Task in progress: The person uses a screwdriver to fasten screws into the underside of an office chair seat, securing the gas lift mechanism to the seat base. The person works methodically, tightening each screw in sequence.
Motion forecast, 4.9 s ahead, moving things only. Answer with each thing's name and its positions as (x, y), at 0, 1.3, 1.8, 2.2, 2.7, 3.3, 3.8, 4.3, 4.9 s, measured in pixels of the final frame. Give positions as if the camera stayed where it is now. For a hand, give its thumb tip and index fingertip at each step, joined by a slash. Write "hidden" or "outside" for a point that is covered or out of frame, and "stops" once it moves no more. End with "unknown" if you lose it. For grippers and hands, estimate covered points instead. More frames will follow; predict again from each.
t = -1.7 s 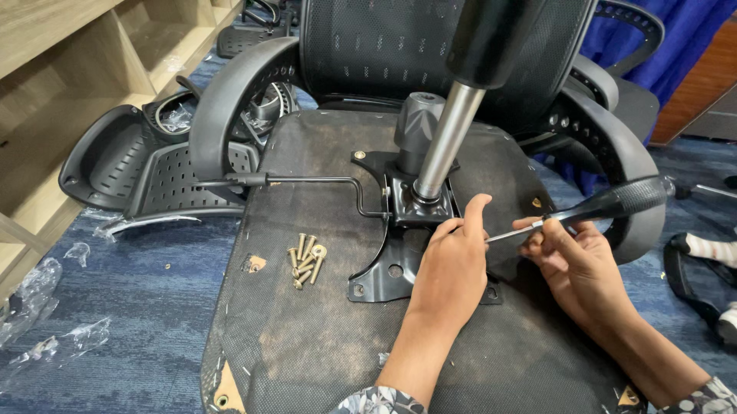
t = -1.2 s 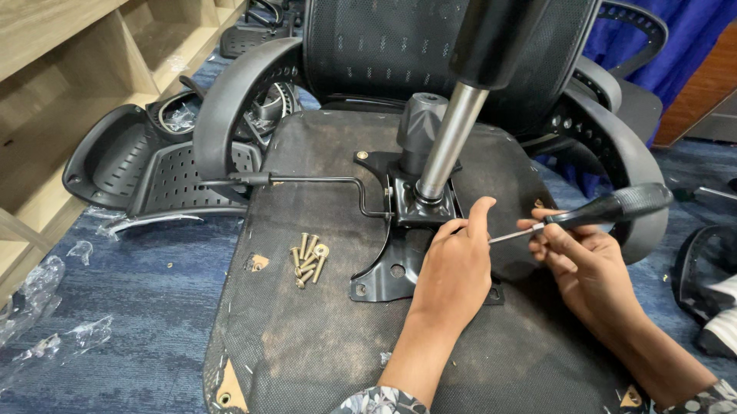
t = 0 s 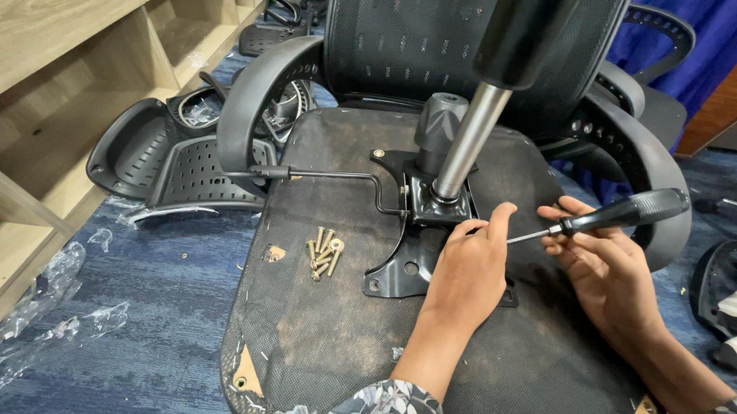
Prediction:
black-handled screwdriver: (608, 216) (605, 221) (608, 227) (616, 240) (595, 234) (550, 206) (539, 201) (534, 229) (537, 243)
black office chair with gas lift: (415, 232) (406, 225) (413, 226) (418, 218) (418, 225) (407, 217) (407, 225) (412, 223) (418, 226)
left hand: (493, 247)/(506, 205) (488, 261)/(510, 217) (486, 253)/(503, 218) (494, 245)/(502, 210) (480, 258)/(497, 231) (444, 251)/(465, 226) (451, 252)/(464, 229) (436, 255)/(452, 227) (449, 264)/(443, 255)
right hand: (580, 234)/(565, 203) (567, 218)/(561, 225) (569, 221)/(565, 229) (569, 227)/(567, 237) (549, 228)/(548, 240) (554, 218)/(529, 210) (551, 218)/(556, 190) (543, 255)/(532, 207) (546, 247)/(545, 252)

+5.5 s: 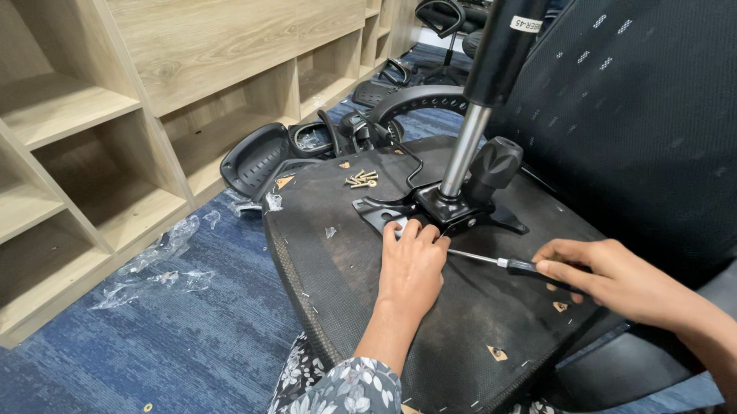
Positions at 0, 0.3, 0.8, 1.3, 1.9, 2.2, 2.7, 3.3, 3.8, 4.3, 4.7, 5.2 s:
black-handled screwdriver: (534, 270) (527, 268) (531, 281) (529, 274) (534, 296) (528, 273) (526, 274) (534, 284) (528, 271) (538, 288) stops
right hand: (536, 268)/(536, 273) (537, 286)/(535, 271) (526, 267)/(533, 290) (518, 288)/(530, 278) (514, 277)/(529, 303) (536, 298)/(534, 266) (523, 282)/(523, 275) (524, 270)/(530, 296) (523, 281)/(526, 269) (518, 269)/(516, 300) (521, 280)/(508, 282) (519, 275)/(529, 305)

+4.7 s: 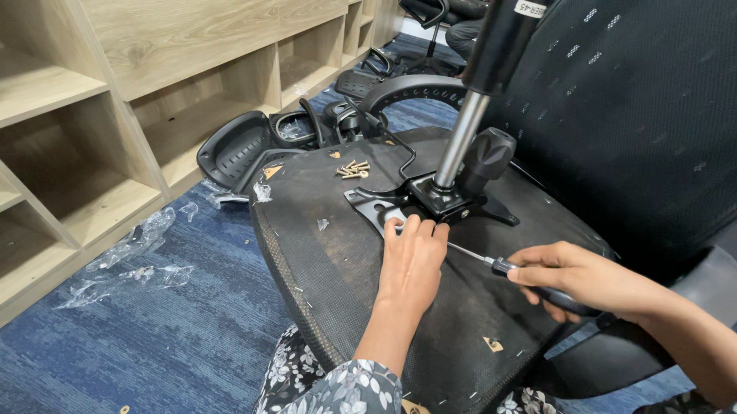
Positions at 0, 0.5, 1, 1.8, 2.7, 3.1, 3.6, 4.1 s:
black-handled screwdriver: (523, 276) (525, 279) (552, 249) (552, 249) (531, 261) (539, 272) stops
left hand: (429, 259)/(440, 232) (430, 258)/(439, 243) (434, 266)/(442, 239) (424, 252)/(440, 223) (421, 243)/(434, 211) (421, 245)/(435, 212) (452, 233)/(451, 216) (440, 228)/(452, 217)
right hand: (511, 272)/(498, 274) (509, 266)/(519, 296) (550, 259)/(552, 255) (552, 265)/(555, 249) (532, 266)/(528, 258) (529, 248)/(528, 285) (532, 248)/(515, 276) (528, 265)/(539, 282)

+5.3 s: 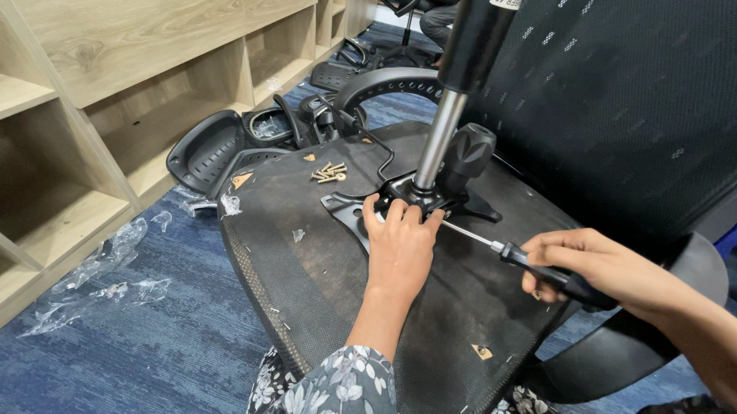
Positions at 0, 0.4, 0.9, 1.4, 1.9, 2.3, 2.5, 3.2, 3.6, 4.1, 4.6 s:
black-handled screwdriver: (530, 263) (527, 262) (508, 255) (511, 253) (509, 259) stops
left hand: (427, 231)/(438, 209) (423, 234)/(436, 209) (431, 243)/(432, 216) (439, 244)/(435, 236) (441, 245)/(434, 239) stops
right hand: (528, 248)/(523, 270) (531, 263)/(521, 263) (513, 273)/(506, 251) (510, 268)/(508, 249) (510, 285)/(504, 248) (506, 268)/(517, 266) (507, 262)/(522, 267) (522, 277)/(528, 262) (504, 261)/(514, 276) (523, 275)/(532, 270) (511, 282)/(516, 252)

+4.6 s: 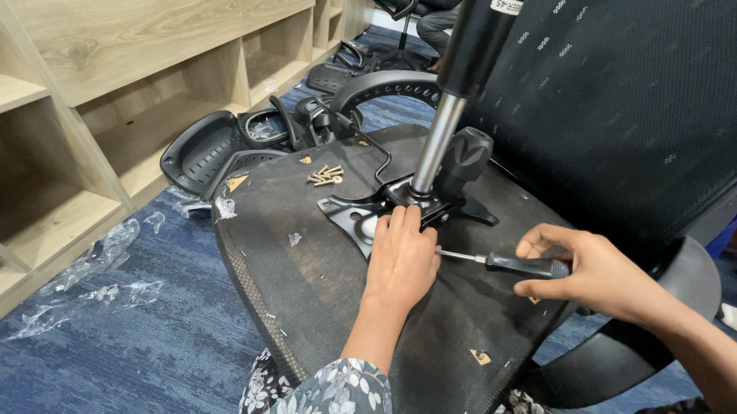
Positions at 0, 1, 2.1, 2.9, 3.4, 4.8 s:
black-handled screwdriver: (509, 263) (521, 275) (521, 273) (521, 270) (520, 265) (509, 263)
right hand: (509, 287)/(513, 257) (517, 262)/(525, 299) (513, 258)/(526, 287) (518, 253)/(521, 284) (516, 285)/(533, 279) (511, 278)/(518, 269)

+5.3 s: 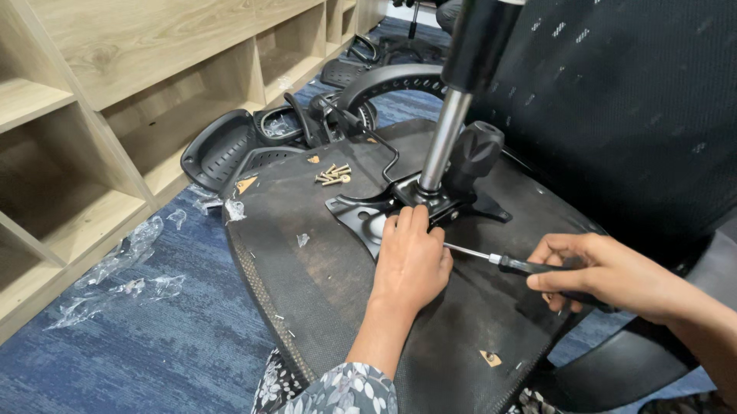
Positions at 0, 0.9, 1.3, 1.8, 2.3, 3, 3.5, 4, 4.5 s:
black-handled screwdriver: (527, 268) (528, 252) (532, 248) (529, 250) (527, 253) (529, 252) (530, 255) (528, 256) (532, 240)
left hand: (446, 250)/(436, 246) (445, 244)/(438, 239) (444, 242)/(437, 236) (443, 244)/(442, 226) (444, 247)/(441, 207) (445, 245)/(443, 216) (444, 242)/(445, 236) (444, 245)/(444, 237) (445, 246)/(448, 222)
right hand: (528, 277)/(538, 282) (548, 248)/(544, 251) (550, 271)/(544, 234) (544, 257)/(550, 249) (552, 250)/(550, 259) (554, 243)/(546, 259) (551, 275)/(556, 263) (551, 250)/(549, 272) (565, 262)/(559, 233)

